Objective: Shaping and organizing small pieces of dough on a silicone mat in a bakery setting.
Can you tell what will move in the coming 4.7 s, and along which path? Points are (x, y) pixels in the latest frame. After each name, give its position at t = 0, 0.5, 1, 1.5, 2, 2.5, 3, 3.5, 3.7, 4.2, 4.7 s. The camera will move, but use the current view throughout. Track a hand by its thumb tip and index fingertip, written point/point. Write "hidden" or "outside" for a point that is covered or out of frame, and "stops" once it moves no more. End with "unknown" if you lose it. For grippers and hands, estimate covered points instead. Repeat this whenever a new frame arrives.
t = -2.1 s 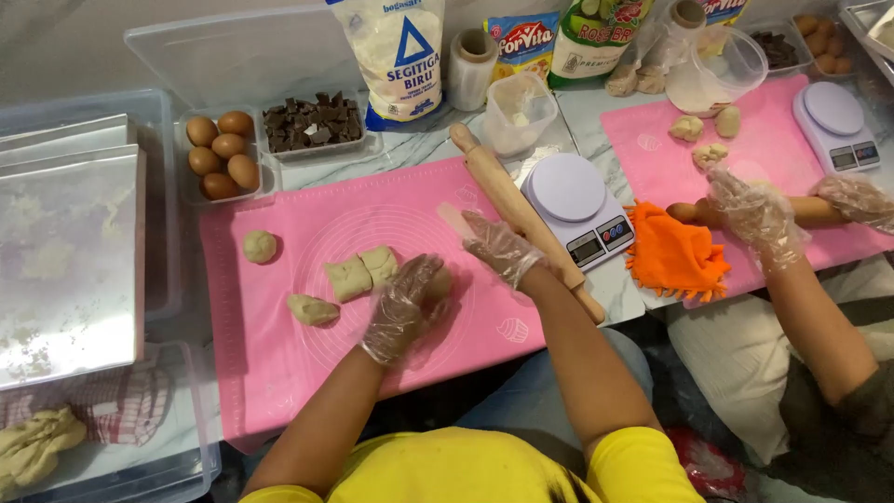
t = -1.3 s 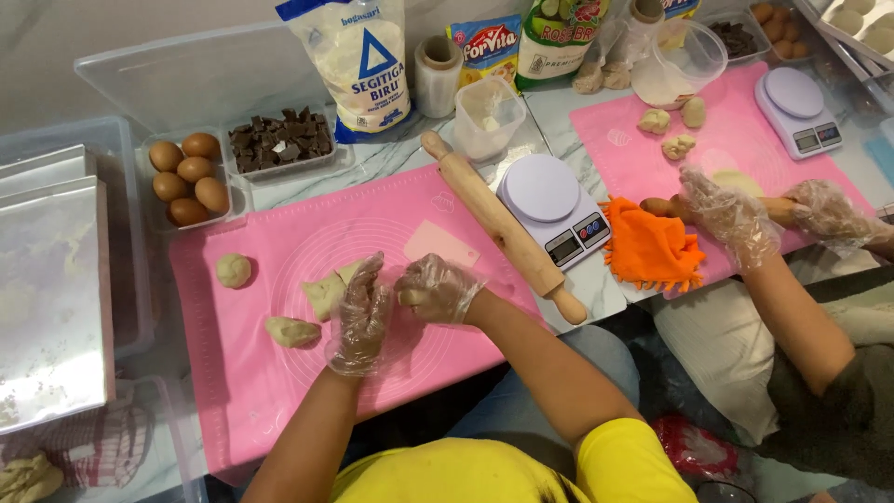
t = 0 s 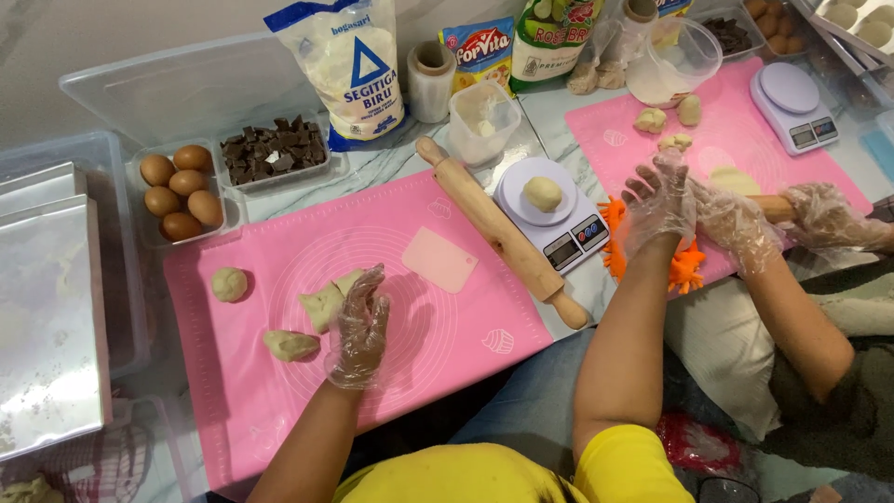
pink plastic dough scraper: (439, 260) (439, 260) (439, 260) (439, 260) (432, 263) (434, 278) stops
round dough ball: (542, 194) (542, 194) (546, 184) (434, 306) (426, 305) stops
left hand: (386, 296)/(382, 273) (391, 299)/(385, 276) (403, 304)/(393, 282) (428, 320)/(430, 294) (428, 317)/(423, 293) (446, 319)/(437, 290) (475, 327)/(470, 316) (494, 344)/(487, 325) (472, 326)/(461, 303) (496, 353)/(499, 346) (481, 336)/(486, 330)
right hand: (686, 163)/(659, 164) (554, 184)/(567, 162) (542, 187)/(552, 165) (420, 276)/(442, 248) (437, 293)/(443, 253) (426, 259)/(441, 217) (479, 322)/(471, 205) (530, 238)/(493, 198) (528, 230)/(490, 195) (542, 229)/(504, 187) (453, 237)/(500, 193)

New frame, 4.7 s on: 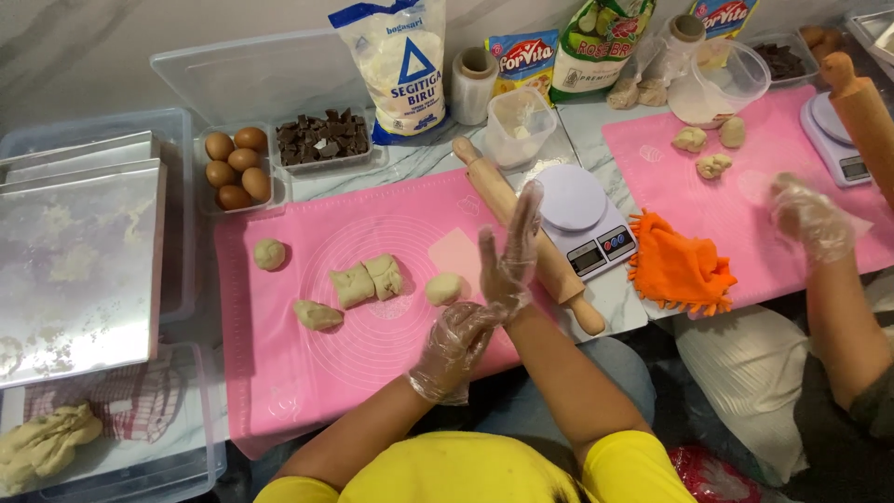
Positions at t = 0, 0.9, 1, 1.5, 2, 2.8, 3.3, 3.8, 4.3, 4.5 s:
pink plastic dough scraper: (460, 258) (460, 258) (460, 258) (460, 258) (450, 253) (460, 262) (451, 269) (444, 268) (480, 235) (474, 248)
left hand: (497, 322)/(502, 317) (496, 322)/(495, 307) (503, 331)/(499, 323) (468, 314)/(456, 280) (452, 302)/(449, 279) (455, 300)/(454, 281) (450, 301)/(451, 280) (451, 303)/(447, 279) (440, 297)/(434, 283) (436, 304)/(426, 281)
right hand: (479, 222)/(529, 184) (426, 250)/(442, 199) (430, 247)/(446, 200) (453, 277)/(474, 241) (457, 287)/(464, 227) (477, 276)/(482, 246) (458, 289)/(457, 251) (446, 275)/(444, 244) (469, 221)/(496, 189) (469, 249)/(477, 213)

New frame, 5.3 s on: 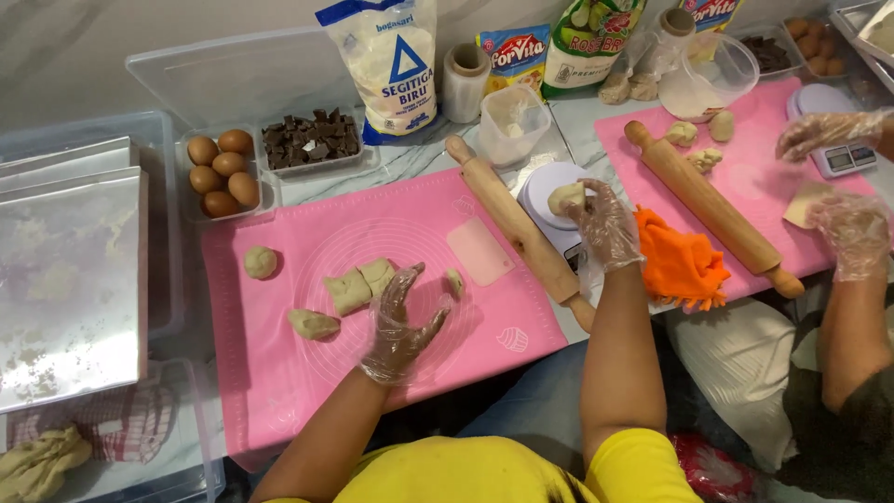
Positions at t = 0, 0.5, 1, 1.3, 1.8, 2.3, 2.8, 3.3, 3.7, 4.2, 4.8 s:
round dough ball: (567, 200) (565, 198) (565, 198) (565, 198) (565, 198) (565, 198) (562, 202) (533, 206) (429, 290) (424, 289) (414, 290)
small dough scrap: (454, 284) (454, 284) (454, 284) (454, 284) (454, 284) (454, 284) (454, 284) (454, 284) (454, 284) (451, 280) (430, 280)
left hand: (449, 309)/(411, 268) (447, 305)/(413, 267) (447, 306)/(415, 269) (445, 304)/(416, 269) (433, 296)/(410, 266) (446, 306)/(416, 272) (446, 307)/(416, 273) (445, 309)/(415, 271) (451, 303)/(444, 277) (444, 298)/(446, 282) (442, 302)/(426, 267)
right hand: (567, 204)/(580, 182) (675, 165)/(678, 161) (663, 177)/(671, 172) (662, 178)/(669, 171) (653, 177)/(660, 169) (598, 183)/(619, 165) (549, 215)/(560, 180) (521, 216)/(532, 179) (418, 297)/(418, 251) (455, 290)/(452, 264) (430, 287)/(429, 264)

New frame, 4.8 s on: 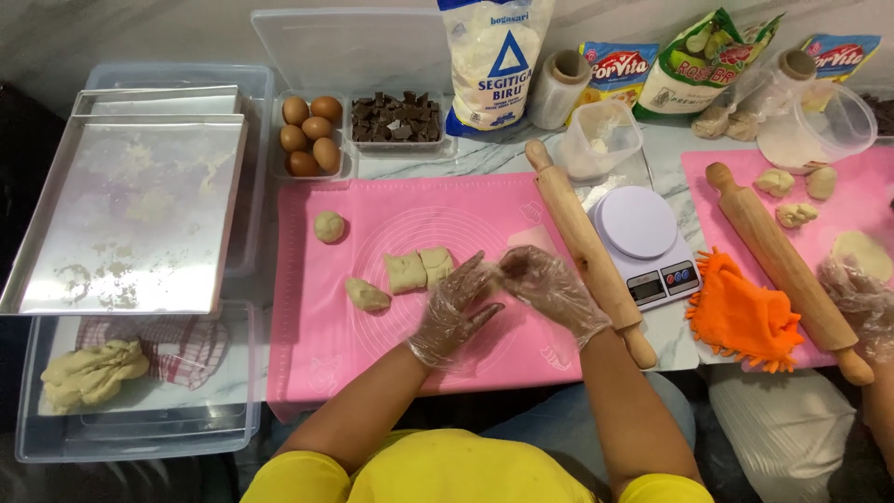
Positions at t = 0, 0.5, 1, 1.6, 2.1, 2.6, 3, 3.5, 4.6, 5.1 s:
pink plastic dough scraper: (534, 253) (534, 253) (534, 253) (516, 261) (515, 261) (512, 260) (515, 260) (521, 264) (500, 259) (492, 267)
left hand: (499, 301)/(492, 263) (454, 274)/(458, 267) (505, 317)/(509, 310) (492, 298)/(496, 277) (491, 298)/(496, 278) (491, 297)/(500, 280) (490, 297)/(499, 281) (489, 297)/(497, 280) (482, 295)/(493, 273) (484, 297)/(491, 280)
right hand: (493, 283)/(494, 261) (513, 257)/(531, 228) (515, 278)/(514, 245) (507, 283)/(511, 238) (512, 285)/(516, 234) (513, 288)/(515, 235) (512, 287)/(519, 235) (524, 273)/(537, 223) (506, 277)/(512, 245) (477, 275)/(498, 252)

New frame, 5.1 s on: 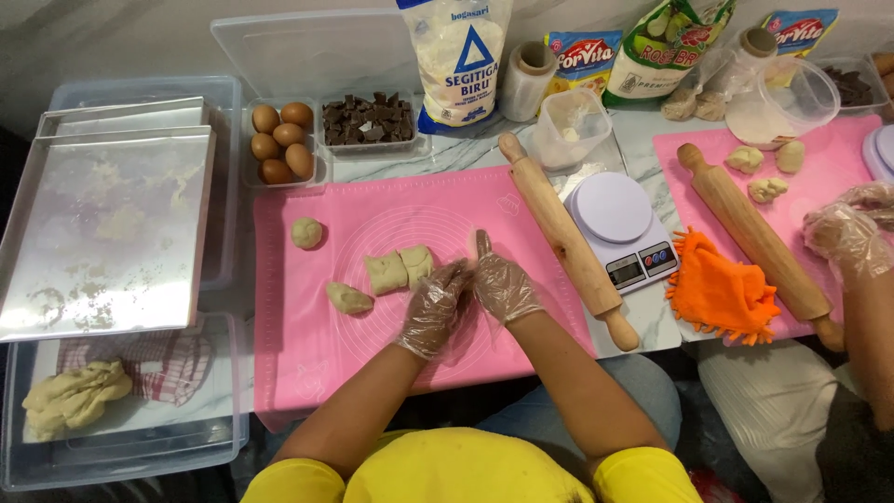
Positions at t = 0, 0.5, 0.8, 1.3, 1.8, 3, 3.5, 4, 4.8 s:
pink plastic dough scraper: (475, 258) (475, 256) (476, 249) (508, 239) (519, 249) stops
tiny dough bit: hidden hidden hidden hidden hidden hidden (477, 261) (459, 295) hidden
left hand: (469, 288)/(475, 272) (470, 284)/(473, 271) (475, 292)/(473, 272) (474, 292)/(477, 274) (475, 293)/(478, 273) (472, 296)/(478, 276) (478, 293)/(473, 273) (469, 292)/(469, 278) (433, 271)/(435, 257)
right hand: (459, 267)/(480, 243) (470, 264)/(476, 274) (481, 260)/(486, 269) (497, 255)/(510, 237) (501, 261)/(513, 222) (485, 265)/(485, 250) (472, 269)/(469, 248) (459, 299)/(463, 271) (464, 296)/(463, 270)

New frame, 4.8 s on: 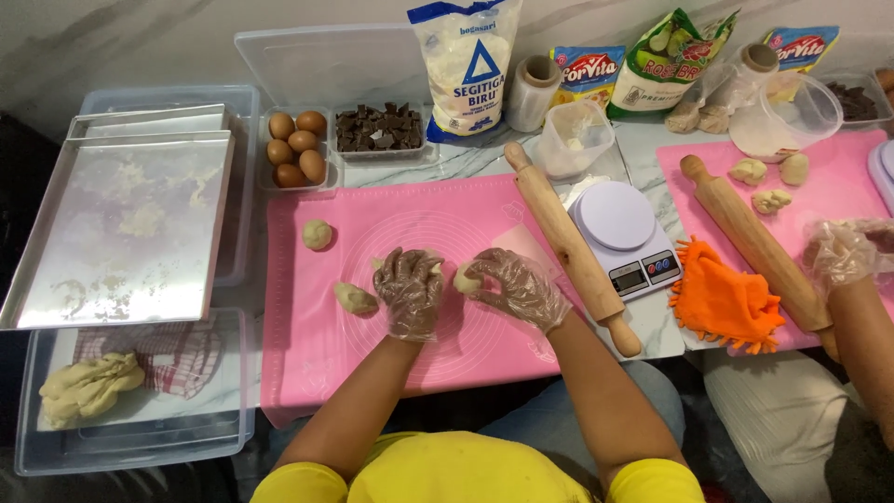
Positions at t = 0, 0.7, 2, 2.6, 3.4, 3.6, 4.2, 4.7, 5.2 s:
pink plastic dough scraper: (522, 254) (522, 254) (522, 254) (522, 254) (522, 254) (514, 249) (506, 267) stops
round dough ball: (468, 279) (469, 280) (510, 246) (501, 241) (471, 258) (473, 259) stops
left hand: (437, 274)/(440, 260) (442, 277)/(450, 256) (457, 279)/(455, 264) (478, 299)/(467, 259) (472, 271)/(464, 236) (479, 275)/(468, 234) stops
right hand: (467, 298)/(466, 273) (455, 306)/(462, 270) (520, 230)/(503, 224) (497, 256)/(515, 209) (514, 247)/(520, 226) (508, 264)/(508, 240) (494, 278)/(493, 251) (496, 287)/(494, 246) (503, 291)/(500, 246)

